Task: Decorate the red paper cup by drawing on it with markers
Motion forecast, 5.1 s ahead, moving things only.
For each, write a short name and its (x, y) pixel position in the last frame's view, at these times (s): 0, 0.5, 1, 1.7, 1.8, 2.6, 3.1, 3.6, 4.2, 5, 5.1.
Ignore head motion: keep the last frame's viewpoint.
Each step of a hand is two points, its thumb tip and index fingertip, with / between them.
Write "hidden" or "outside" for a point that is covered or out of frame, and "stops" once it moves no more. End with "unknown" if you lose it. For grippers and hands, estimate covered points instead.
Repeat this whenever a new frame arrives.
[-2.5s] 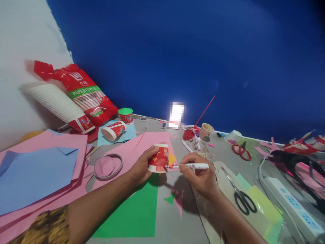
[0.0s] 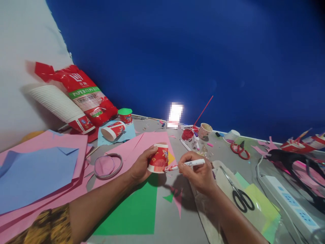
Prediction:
red paper cup: (159, 158) (158, 155) (157, 154) (155, 153) (155, 152) (151, 149) stops
white marker with red tip: (187, 165) (195, 151) (191, 147) (189, 148) (190, 147) (178, 148) (173, 153) stops
white marker with blue end: (186, 146) (186, 146) (186, 146) (186, 146) (186, 146) (186, 146) (186, 146) (186, 145) (193, 144) (203, 138) (204, 138)
left hand: (160, 148)/(165, 145) (156, 144)/(165, 147) (155, 142)/(163, 146) (152, 142)/(161, 144) (152, 142)/(161, 144) (150, 140)/(157, 142) (150, 141)/(157, 140) (150, 141)/(156, 141) (150, 140)/(157, 143) (150, 140)/(155, 141) (149, 140)/(155, 140)
right hand: (180, 164)/(181, 170) (195, 146)/(194, 151) (191, 145)/(192, 147) (190, 145)/(191, 150) (191, 144)/(192, 149) (179, 152)/(177, 151) (176, 154)/(176, 153) (191, 151)/(191, 151) (199, 141)/(202, 145) (213, 135)/(213, 138) (212, 136)/(213, 138)

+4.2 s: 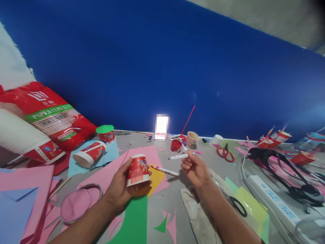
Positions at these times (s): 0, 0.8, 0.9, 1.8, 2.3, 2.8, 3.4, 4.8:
red paper cup: (138, 170) (137, 169) (137, 168) (139, 168) (143, 175) (143, 175) (144, 175) (145, 178)
white marker with blue end: (182, 157) (191, 148) (192, 148) (182, 156) (171, 181) (170, 183) (173, 182) (172, 186)
left hand: (136, 159)/(145, 160) (136, 159)/(142, 158) (136, 159)/(142, 157) (136, 159)/(146, 159) (142, 160)/(150, 157) (141, 160)/(150, 159) (139, 160)/(153, 161) (144, 162)/(150, 160)
right hand: (188, 153)/(191, 157) (200, 145)/(200, 148) (200, 146)/(200, 147) (189, 153)/(184, 155) (167, 182)/(166, 184) (168, 182)/(166, 185) (169, 180)/(168, 185) (169, 184)/(167, 191)

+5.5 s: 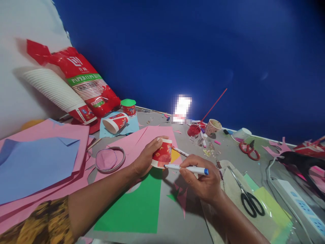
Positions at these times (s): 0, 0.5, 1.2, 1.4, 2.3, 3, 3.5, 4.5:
red paper cup: (162, 154) (162, 154) (164, 145) (166, 148) (176, 152) (170, 147) (169, 147) (158, 133)
white marker with blue end: (186, 169) (193, 163) (204, 148) (211, 141) (187, 143) (200, 152) (201, 156) (177, 165)
left hand: (164, 139)/(168, 139) (164, 139)/(168, 139) (162, 141)/(164, 134) (167, 153)/(168, 135) (172, 171)/(176, 137) (175, 161)/(171, 136) (170, 159)/(170, 135) (163, 141)/(151, 124)
right hand: (182, 166)/(181, 172) (189, 159)/(187, 163) (204, 142)/(202, 148) (210, 139)/(203, 138) (177, 168)/(179, 139) (199, 151)/(190, 151) (195, 154)/(192, 157) (185, 152)/(186, 154)

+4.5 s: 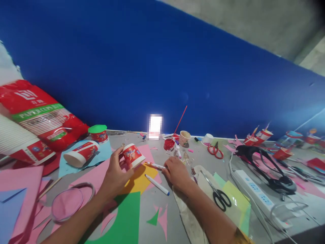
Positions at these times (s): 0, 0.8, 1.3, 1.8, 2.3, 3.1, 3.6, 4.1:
white marker with red tip: (156, 166) (177, 133) (178, 134) (178, 134) (179, 136) stops
left hand: (139, 164)/(126, 148) (136, 163)/(125, 151) (136, 161)/(125, 151) (135, 164)/(124, 154) (137, 163)/(126, 153) (136, 165)/(126, 155) (137, 164)/(126, 155) (138, 163)/(128, 153)
right hand: (164, 169)/(165, 170) (178, 132)/(177, 135) (177, 133)/(176, 137) (178, 133)/(176, 136) (179, 134)/(177, 136) stops

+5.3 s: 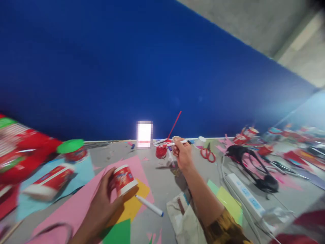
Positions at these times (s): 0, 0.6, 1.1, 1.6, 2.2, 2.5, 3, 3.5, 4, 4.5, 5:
red paper cup: (125, 181) (125, 187) (125, 187) (126, 190) (124, 189) stops
white marker with red tip: (174, 144) outside outside outside outside (158, 196) (155, 215) stops
white marker with purple tip: hidden (160, 176) (160, 176) (160, 176) (164, 172) (165, 170) (167, 167) (169, 159) (170, 160) (168, 158) (168, 164)
left hand: (124, 191)/(114, 170) (122, 200)/(122, 172) (123, 202)/(123, 173) (132, 201)/(125, 174) (131, 197)/(122, 177) (129, 194)/(120, 174) stops
right hand: (173, 137)/(174, 143) (147, 194)/(145, 194) (142, 208)/(138, 215) (150, 188)/(152, 189) (156, 177)/(155, 175) (172, 169)/(165, 153) (173, 164)/(172, 163) (173, 168)/(170, 165) (174, 166)/(172, 162) (169, 161)/(169, 156) (171, 160)/(170, 158)

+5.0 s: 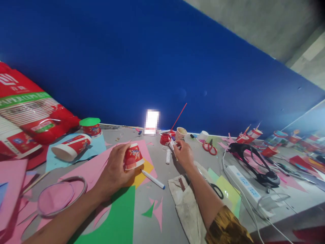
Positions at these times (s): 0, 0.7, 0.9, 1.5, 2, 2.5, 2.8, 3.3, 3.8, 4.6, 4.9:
red paper cup: (133, 157) (132, 155) (135, 157) (138, 162) (139, 164) (139, 165) stops
white marker with blue end: (153, 179) (165, 163) (162, 154) (169, 155) (162, 161) (160, 161) (158, 160) (159, 163) (156, 163) stops
left hand: (140, 163)/(133, 144) (126, 167)/(129, 144) (128, 168)/(132, 145) (136, 174)/(139, 150) (139, 173)/(141, 151) (137, 173)/(141, 151) (136, 174)/(141, 151) (139, 173)/(142, 152) stops
right hand: (175, 145)/(174, 144) (165, 161)/(158, 150) (165, 169)/(158, 149) (166, 151)/(164, 153) (158, 160)/(157, 162) (156, 161)/(155, 161) (155, 160)/(153, 161) (155, 163)/(151, 164) (153, 163)/(148, 163) stops

